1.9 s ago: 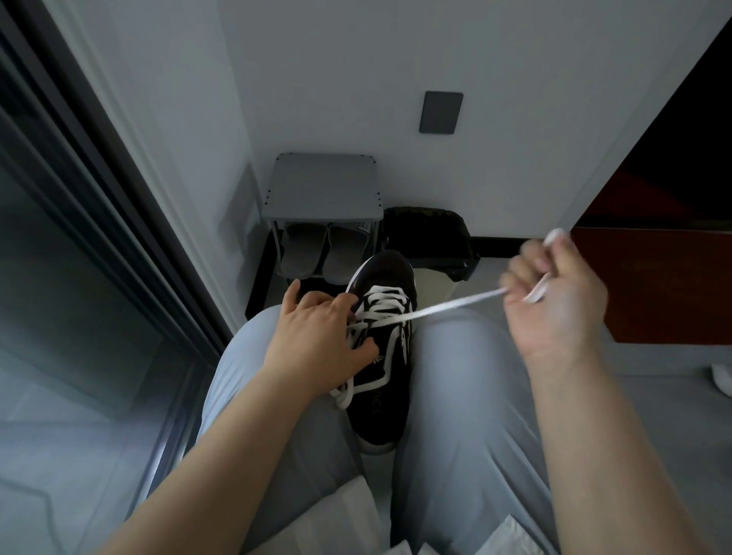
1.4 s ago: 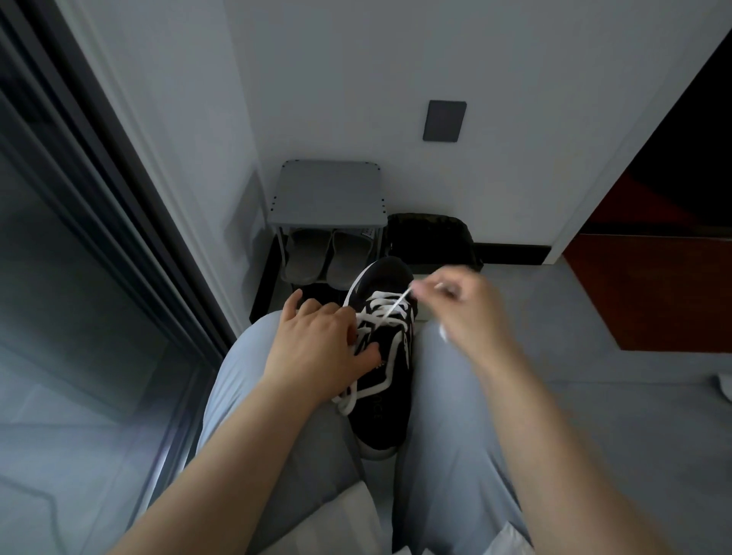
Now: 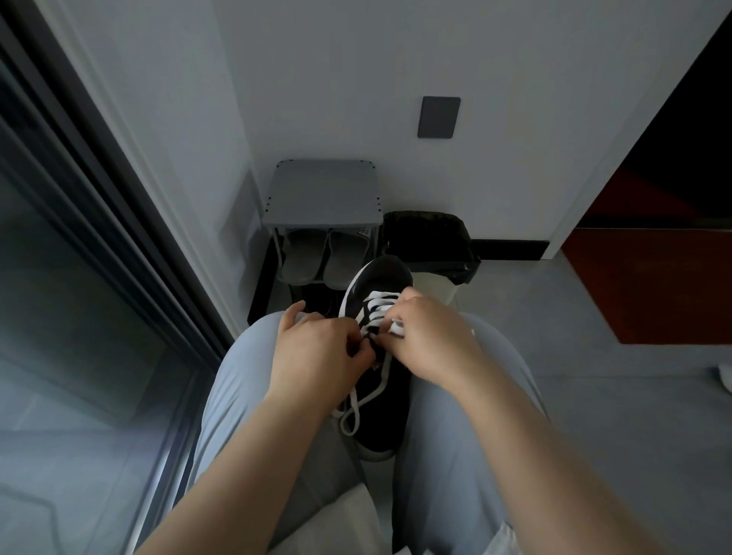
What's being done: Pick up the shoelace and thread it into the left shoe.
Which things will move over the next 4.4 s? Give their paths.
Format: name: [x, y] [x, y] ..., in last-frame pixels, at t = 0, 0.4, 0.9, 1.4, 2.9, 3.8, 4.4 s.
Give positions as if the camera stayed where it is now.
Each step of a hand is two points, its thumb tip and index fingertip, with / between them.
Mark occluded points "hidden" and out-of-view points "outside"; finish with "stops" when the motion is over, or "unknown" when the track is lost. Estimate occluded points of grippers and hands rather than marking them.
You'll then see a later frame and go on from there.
white shoelace: [380, 316] [387, 321] [388, 324] [381, 318] [394, 316] stops
left hand: [369, 340]/[354, 354] [383, 348]/[363, 337] [315, 311]/[322, 317] [246, 204]/[239, 212] [388, 344]/[397, 328] [389, 341]/[399, 326] [393, 338]/[404, 328]
right hand: [375, 327]/[383, 335] [405, 298]/[400, 290] [486, 260]/[479, 264] [497, 262]/[496, 291] [427, 317]/[417, 312] [429, 357]/[415, 353] [438, 350]/[425, 357]

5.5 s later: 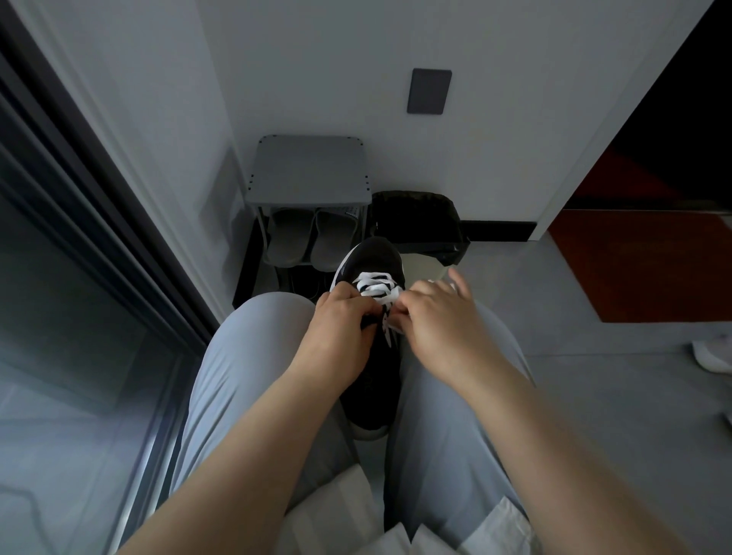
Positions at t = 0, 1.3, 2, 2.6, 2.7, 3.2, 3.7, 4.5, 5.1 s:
white shoelace: [382, 293] [378, 306] [374, 305] [366, 305] [364, 305] [374, 315] [369, 303] [365, 343] [361, 302]
left hand: [369, 316]/[382, 303] [352, 307]/[348, 282] [190, 230]/[177, 247] [265, 244]/[286, 269] [226, 229]/[238, 256] [351, 310]/[353, 300] [397, 215]/[421, 195] [387, 289]/[390, 285] [348, 304]/[341, 306]
right hand: [395, 320]/[400, 317] [436, 235]/[472, 271] [376, 326]/[410, 306] [367, 332]/[396, 297] [372, 328]/[393, 289] [392, 308]/[387, 332] [326, 294]/[322, 292] [370, 287]/[350, 299] [354, 299]/[383, 329]

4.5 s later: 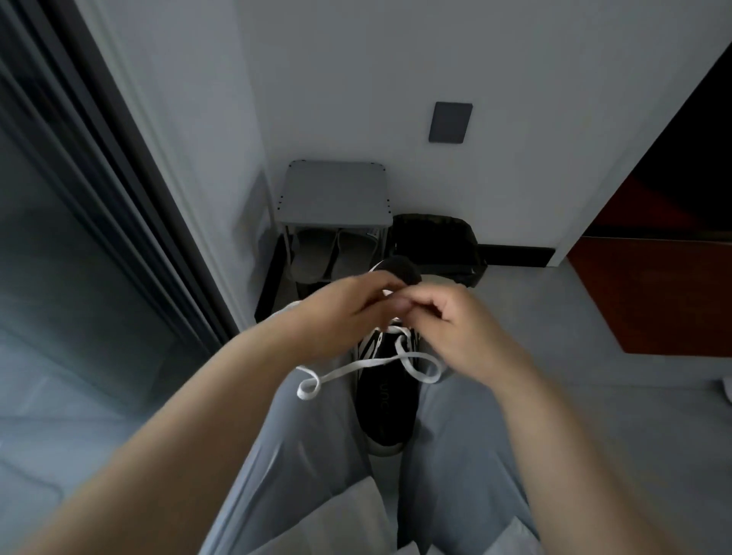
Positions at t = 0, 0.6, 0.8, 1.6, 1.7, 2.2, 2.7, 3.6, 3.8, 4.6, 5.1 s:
white shoelace: [387, 357] [382, 319] [381, 326] [379, 321] [381, 319] [381, 317] [382, 316] [385, 318] [385, 315] [384, 313] [385, 321]
left hand: [408, 307]/[411, 304] [371, 320]/[363, 322] [360, 313]/[360, 317] [368, 323]/[363, 321] [368, 322]/[363, 322] [368, 318]/[370, 324] [363, 319]/[368, 330] [362, 322]/[369, 332] [364, 318]/[364, 326] [353, 323]/[366, 324] [404, 342]/[360, 294]
right hand: [392, 305]/[374, 315] [376, 315]/[402, 346] [368, 348]/[386, 345] [368, 353]/[365, 349] [369, 352]/[365, 344] [370, 351]/[363, 345] [374, 341]/[372, 351] [384, 334]/[398, 358] [382, 331]/[398, 353] [372, 338]/[364, 335] [395, 333]/[389, 334]

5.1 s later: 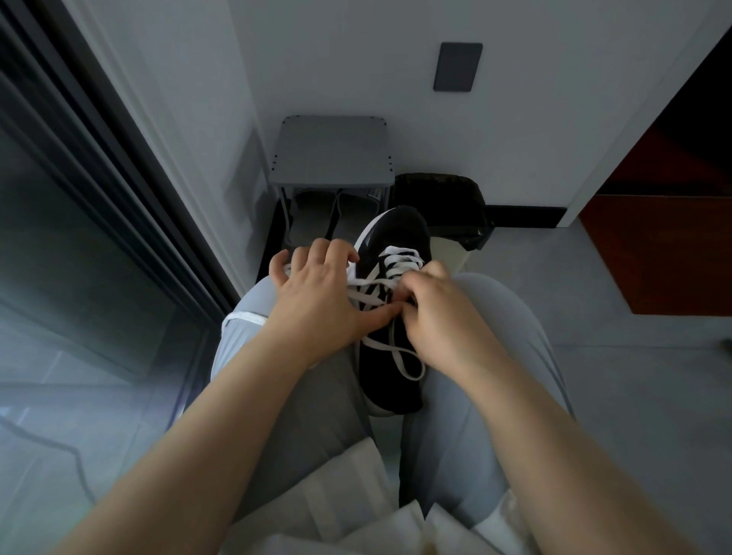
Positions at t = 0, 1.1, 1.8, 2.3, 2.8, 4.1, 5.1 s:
white shoelace: [387, 283] [401, 294] [401, 290] [400, 297] [401, 300] [404, 294] [395, 302]
left hand: [406, 304]/[359, 255] [390, 308]/[359, 245] [390, 306]/[367, 259] [417, 368]/[366, 294] [377, 308]/[369, 311] [395, 311]/[402, 299] [184, 239]/[185, 235]
right hand: [397, 295]/[390, 297] [596, 176]/[589, 213] [596, 187]/[624, 211] [514, 279]/[515, 281] [481, 251]/[462, 226] [420, 303]/[414, 311] [413, 305]/[463, 286]

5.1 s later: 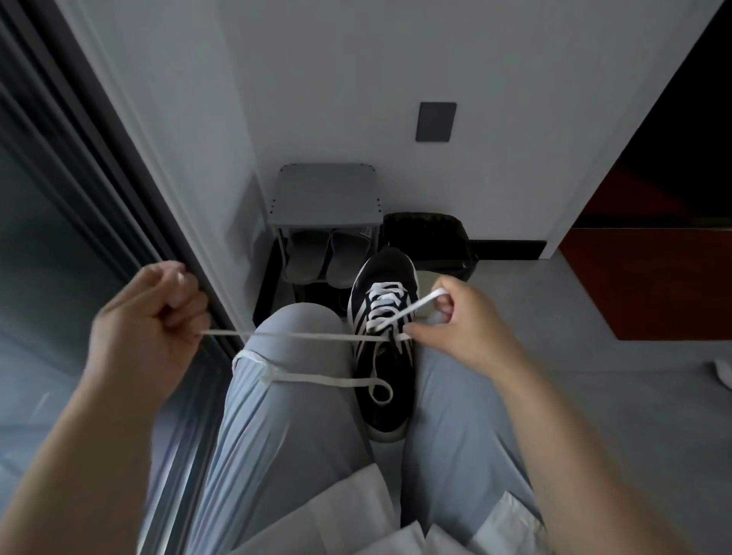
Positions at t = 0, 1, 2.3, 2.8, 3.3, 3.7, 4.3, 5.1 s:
white shoelace: [383, 328] [382, 327] [380, 330] [385, 324] [400, 336] [403, 339] [367, 299] [380, 320]
left hand: [198, 278]/[201, 274] [305, 263]/[292, 274] [361, 337]/[336, 357] [394, 333]/[406, 315] [395, 344]/[386, 327] [396, 324]/[387, 334] [290, 208]/[305, 219] [318, 276]/[317, 247]
right hand: [400, 332]/[442, 313] [388, 341]/[415, 319] [363, 380]/[363, 382] [364, 372]/[361, 379] [484, 299]/[530, 334] [499, 342]/[489, 335] [368, 323]/[357, 329] [398, 312]/[386, 313]

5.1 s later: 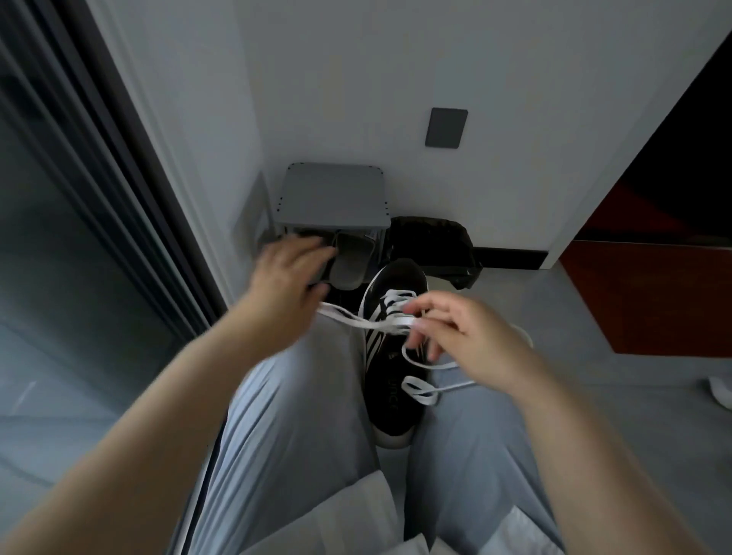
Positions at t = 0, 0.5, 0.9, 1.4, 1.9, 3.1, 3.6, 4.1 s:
white shoelace: [391, 325] [387, 321] [385, 322] [390, 319] [392, 314] [410, 327] [415, 333] [415, 348]
left hand: [330, 278]/[329, 248] [362, 314]/[368, 317] [374, 317]/[377, 316] [374, 320]/[378, 322] [390, 357]/[373, 330] [415, 323]/[414, 318] [396, 347]/[376, 285] [411, 351]/[412, 338]
right hand: [410, 318]/[399, 319] [372, 323]/[401, 354] [375, 345]/[380, 351] [385, 349]/[374, 348] [394, 336]/[390, 342] [408, 331]/[405, 330] [603, 218]/[616, 258] [418, 298]/[427, 295]

